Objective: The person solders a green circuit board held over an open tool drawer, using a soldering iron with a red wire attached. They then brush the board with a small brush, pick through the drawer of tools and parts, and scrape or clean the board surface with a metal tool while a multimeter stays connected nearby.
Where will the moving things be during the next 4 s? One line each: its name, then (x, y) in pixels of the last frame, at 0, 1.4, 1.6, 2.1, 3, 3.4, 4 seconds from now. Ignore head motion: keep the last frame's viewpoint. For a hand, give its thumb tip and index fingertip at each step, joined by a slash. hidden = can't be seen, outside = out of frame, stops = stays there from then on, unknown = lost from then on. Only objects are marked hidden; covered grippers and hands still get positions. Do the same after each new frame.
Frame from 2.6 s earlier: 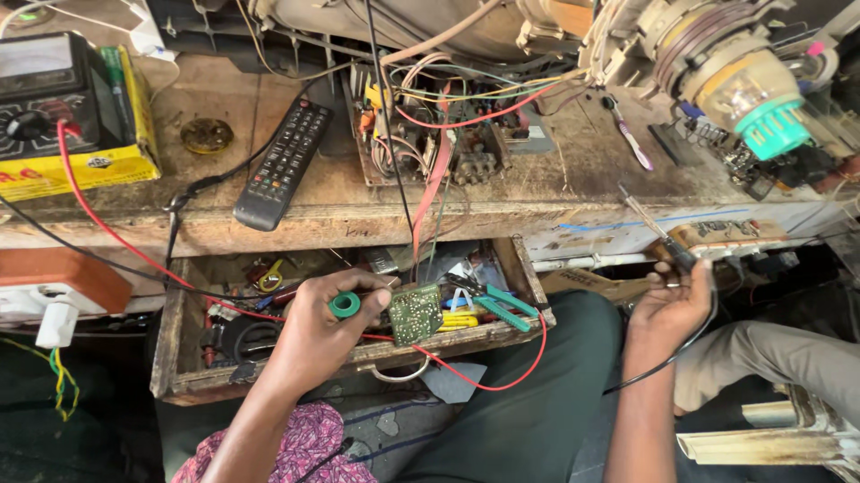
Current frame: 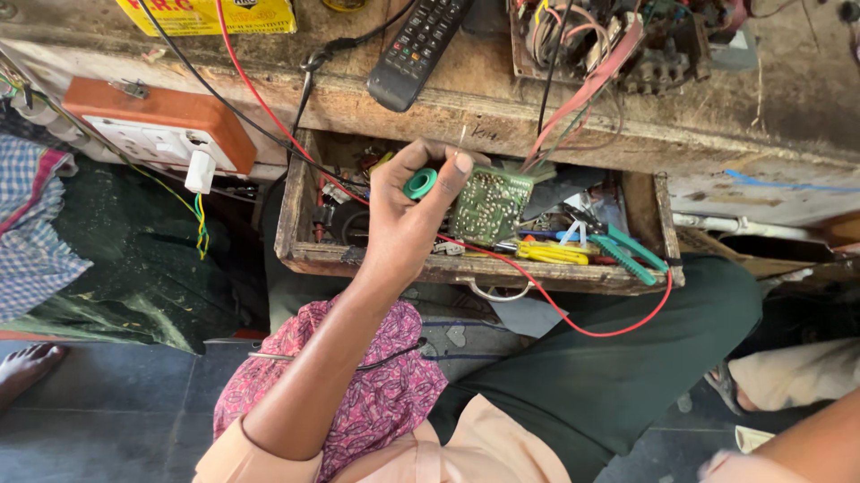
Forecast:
green solder wire spool: (421, 182) (445, 191) (448, 194) (443, 202) (419, 219) (399, 203) (429, 185)
small green circuit board: (489, 205) (489, 205) (489, 205) (489, 205) (489, 205) (494, 216) (483, 168)
red multimeter probe with lead: (632, 326) (654, 268) (665, 271) (651, 298) (497, 312) (495, 367) (495, 367)
left hand: (467, 161)/(476, 164) (496, 170)/(500, 172) (501, 176)/(504, 177) (493, 189)/(494, 183) (463, 213)/(463, 197) (448, 191)/(457, 171) (489, 223)/(471, 126)
right hand: (831, 248)/(833, 231) (674, 292)/(686, 273) (682, 295)/(695, 274) (657, 311)/(654, 271) (492, 291)/(537, 214) (475, 265)/(518, 189) (506, 208)/(522, 146)

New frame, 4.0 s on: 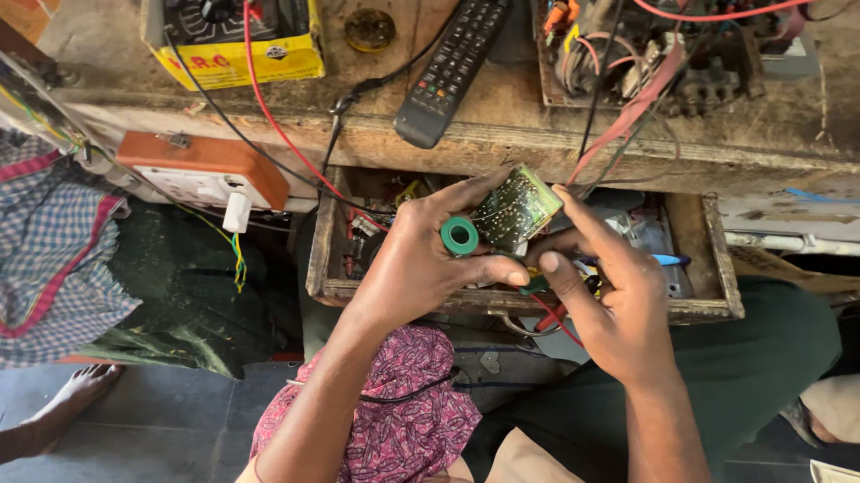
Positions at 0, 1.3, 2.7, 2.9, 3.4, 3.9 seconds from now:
green solder wire spool: (460, 236) (440, 219) (490, 270) (484, 271) (472, 268) (474, 262)
small green circuit board: (516, 211) (496, 174) (537, 235) (534, 236) (521, 235) (522, 227)
wooden tool drawer: (524, 248) (521, 285) (501, 289) stops
blue toothbrush: (666, 260) (666, 260) (622, 333) (628, 339) (631, 297) (603, 303)
wooden-handled screwdriver: (654, 335) (654, 335) (654, 335) (654, 335) (595, 279) (613, 276)
metal utility knife: hidden hidden (555, 362) (555, 362) (573, 285) (597, 318)
bent white plastic strip: (621, 287) (621, 287) (599, 349) (586, 342) (557, 321) (562, 314)
left hand: (525, 277)/(502, 172) (517, 242)/(485, 128) (536, 284)/(528, 209) (525, 284)/(522, 212) (516, 280)/(506, 216) (516, 274)/(510, 212)
right hand: (542, 258)/(558, 192) (601, 406)/(609, 376) (676, 347)/(647, 325) (631, 394)/(597, 375) (607, 342)/(586, 312) (688, 321)/(669, 297)

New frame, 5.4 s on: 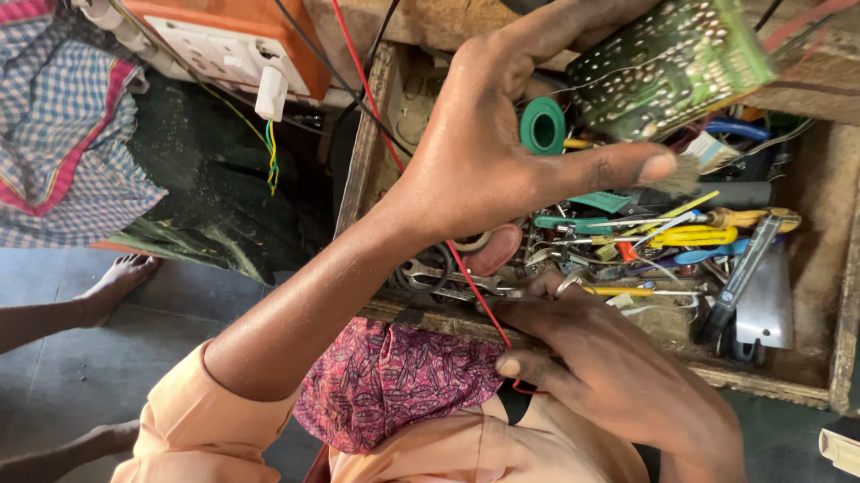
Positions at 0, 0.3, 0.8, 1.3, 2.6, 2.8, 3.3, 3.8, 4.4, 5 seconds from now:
green solder wire spool: (543, 127) (540, 119) (534, 129) (543, 132) (616, 126) (620, 130) (609, 129) (607, 133) (650, 152) (699, 211)
small green circuit board: (665, 70) (667, 56) (650, 80) (661, 78) (738, 67) (738, 72) (731, 71) (731, 71) (779, 98) (848, 161)
left hand: (655, 173)/(635, 13) (660, 161)/outside (631, 177)/(609, 22) (641, 181)/(631, 16) (721, 170)/outside (719, 175)/outside (718, 187)/outside (717, 188)/outside (753, 210)/outside (782, 256)/outside
right hand: (501, 364)/(496, 323) (506, 335)/(511, 272) (509, 318)/(500, 286) (663, 276)/(641, 228) outside (809, 273)/(792, 263) (721, 281)/(743, 269) (737, 278)/(763, 283) (805, 318)/(820, 281) (835, 364)/outside

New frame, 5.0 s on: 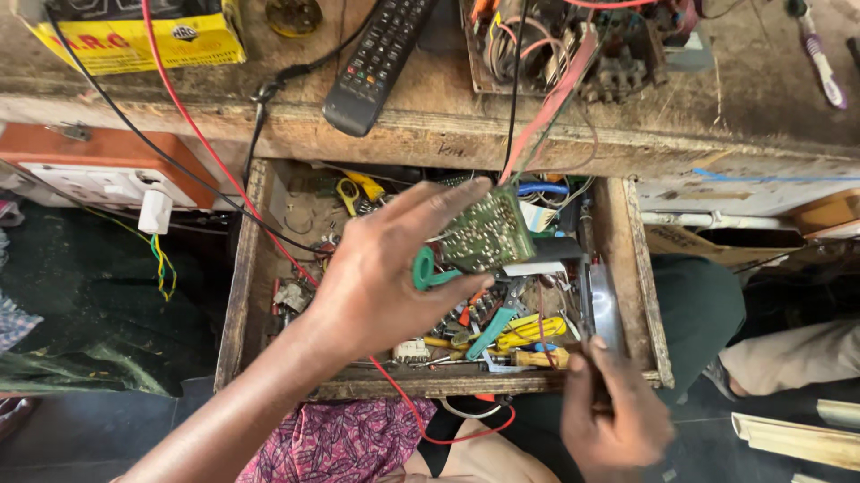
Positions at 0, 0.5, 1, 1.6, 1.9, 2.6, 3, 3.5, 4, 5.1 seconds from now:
green solder wire spool: (423, 267) (459, 276) (489, 284) (528, 284) (543, 287) (546, 291) (549, 290) (551, 290) (547, 288) (543, 289)
small green circuit board: (484, 228) (527, 264) (541, 257) (583, 267) (595, 271) (598, 275) (599, 273) (599, 276) (592, 274) (592, 273)
wooden tool drawer: (443, 278) (444, 246) (449, 237) stops
metal tweezers: (586, 315) (667, 236) (709, 279) (701, 283) (689, 268) (707, 265) (701, 267) (690, 277) (682, 283) (693, 257)
left hand: (484, 285)/(483, 176) (506, 303)/(532, 217) (528, 294)/(554, 216) (558, 302)/(608, 230) (567, 304)/(623, 235) (569, 306)/(627, 239) (570, 306)/(625, 239) (571, 307)/(628, 239) (568, 305)/(624, 237) (565, 305)/(620, 236)
right hand: (585, 347)/(605, 330) (652, 249)/(670, 228) (685, 256)/(675, 233) (634, 265)/(654, 252) (620, 270)/(658, 249) (630, 267)/(694, 229) (625, 268)/(690, 233) (616, 269)/(646, 251) (609, 269)/(648, 260) (616, 263)/(676, 230)

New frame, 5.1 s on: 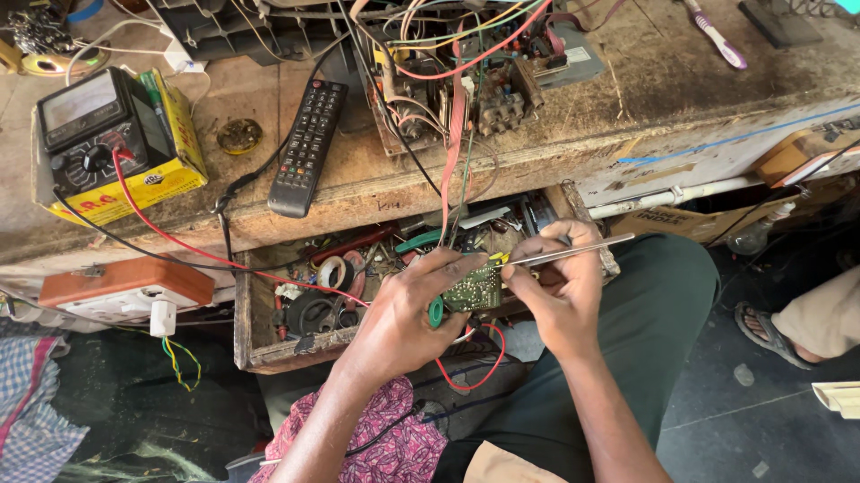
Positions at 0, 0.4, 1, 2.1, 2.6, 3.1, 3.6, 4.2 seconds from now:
metal tweezers: (566, 252) (563, 252) (565, 259) (567, 278) stops
right hand: (507, 273)/(546, 234) (508, 271)/(546, 235) (510, 274)/(551, 240) (507, 281)/(547, 261) (509, 280)/(549, 260) (509, 280)/(546, 260) (512, 276)/(549, 255) (512, 274)/(552, 253)

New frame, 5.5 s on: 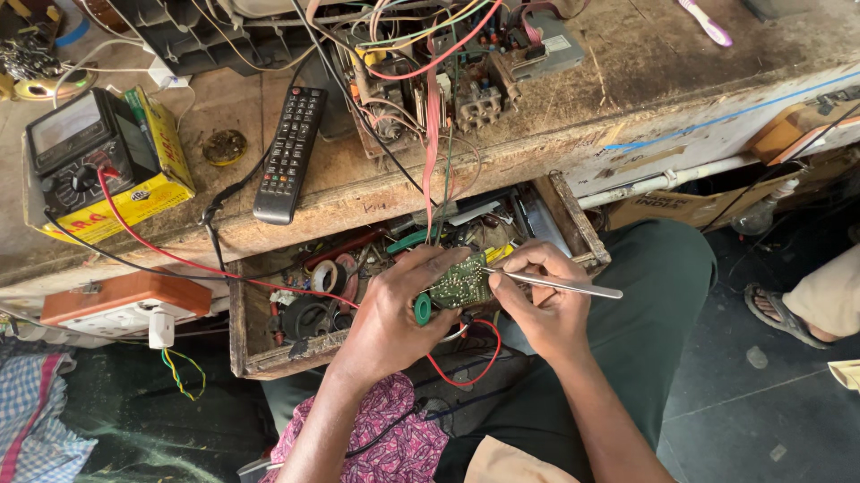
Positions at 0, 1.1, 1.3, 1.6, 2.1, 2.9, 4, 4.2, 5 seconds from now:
metal tweezers: (554, 282) (541, 290) (545, 288) (543, 288) (545, 287) (543, 287) (541, 288) (542, 290) (534, 297)
left hand: (454, 317)/(465, 248) (441, 318)/(453, 251) stops
right hand: (497, 278)/(511, 268) (483, 278)/(497, 276) (485, 278)/(498, 274) (485, 279)/(498, 274) (484, 279)/(496, 275) (485, 279)/(494, 273) (485, 282)/(491, 273) stops

